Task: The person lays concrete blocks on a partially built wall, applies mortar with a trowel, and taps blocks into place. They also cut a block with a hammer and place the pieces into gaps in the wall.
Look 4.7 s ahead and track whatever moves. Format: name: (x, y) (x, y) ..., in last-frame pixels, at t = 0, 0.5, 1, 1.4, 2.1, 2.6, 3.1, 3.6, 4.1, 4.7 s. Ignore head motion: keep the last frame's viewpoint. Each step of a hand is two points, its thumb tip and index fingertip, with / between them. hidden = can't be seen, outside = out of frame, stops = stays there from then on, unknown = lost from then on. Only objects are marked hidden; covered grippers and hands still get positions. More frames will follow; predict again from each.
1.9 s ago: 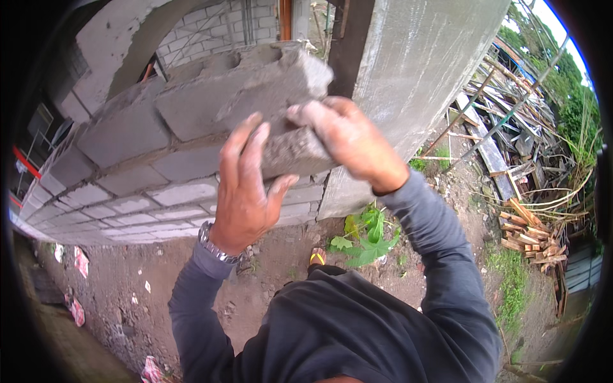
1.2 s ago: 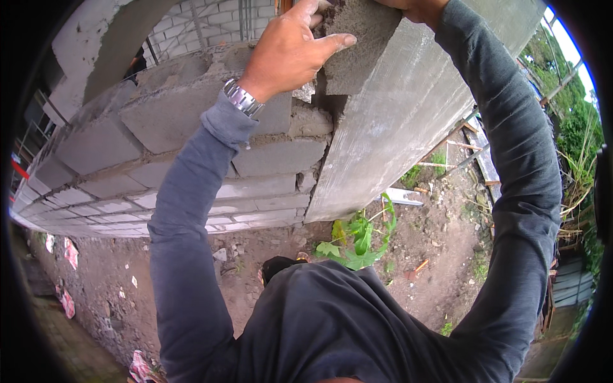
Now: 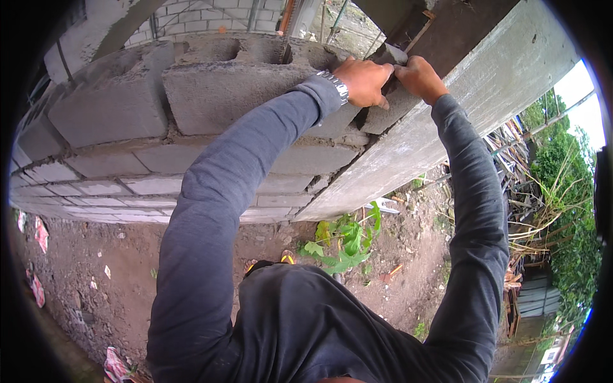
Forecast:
gray concrete block piece: (391, 96) (396, 93) (395, 81) (387, 86) (393, 83) (379, 122) (297, 236) (345, 316) (377, 372) (375, 376)
left hand: (386, 104)/(380, 75) (391, 102)/(376, 84) (395, 94)/(381, 69) (406, 109)/(390, 76) (427, 87)/(407, 72) (322, 148)/(295, 113) (255, 225)/(281, 219) (336, 312)/(338, 301) (378, 368)/(377, 365) (381, 368)/(379, 366)
right hand: (394, 67)/(403, 70) (395, 64)/(408, 67) (386, 134)/(379, 133) (379, 126)/(363, 130) (375, 129)/(364, 132) (397, 177)/(430, 153) (320, 312)/(355, 295) (362, 335)/(360, 327) outside outside

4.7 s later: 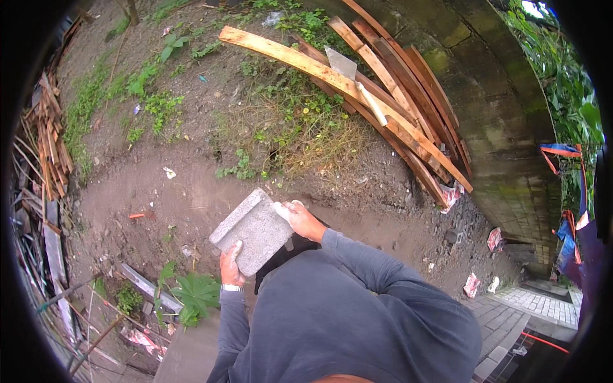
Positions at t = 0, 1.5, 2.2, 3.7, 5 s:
gray concrete block piece: (252, 231) (302, 73) (312, 76) stops
wooden-handled trowel: (352, 79) (352, 79) (373, 60) (340, 54) (389, 46)
left hand: (239, 245)/(238, 237) (289, 78)/(291, 78) (304, 83)/(304, 83) stops
right hand: (279, 206)/(279, 207) (360, 99)/(369, 92) (378, 77)/(375, 82) (344, 69)/(340, 74) (366, 62)/(359, 65)

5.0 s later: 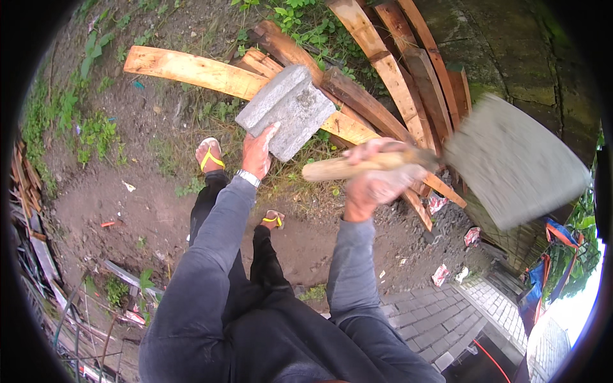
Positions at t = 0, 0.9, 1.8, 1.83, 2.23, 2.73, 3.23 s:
wooden-handled trowel: (450, 161) (400, 124) (330, 127) (331, 127) (424, 147) (455, 165) (471, 186)
right hand: (387, 152)/(370, 146) (383, 159)/(365, 154) (327, 152)/(316, 161) (328, 152)/(317, 161) (371, 157)/(363, 144) (376, 157)/(366, 145) (420, 184)/(396, 155)

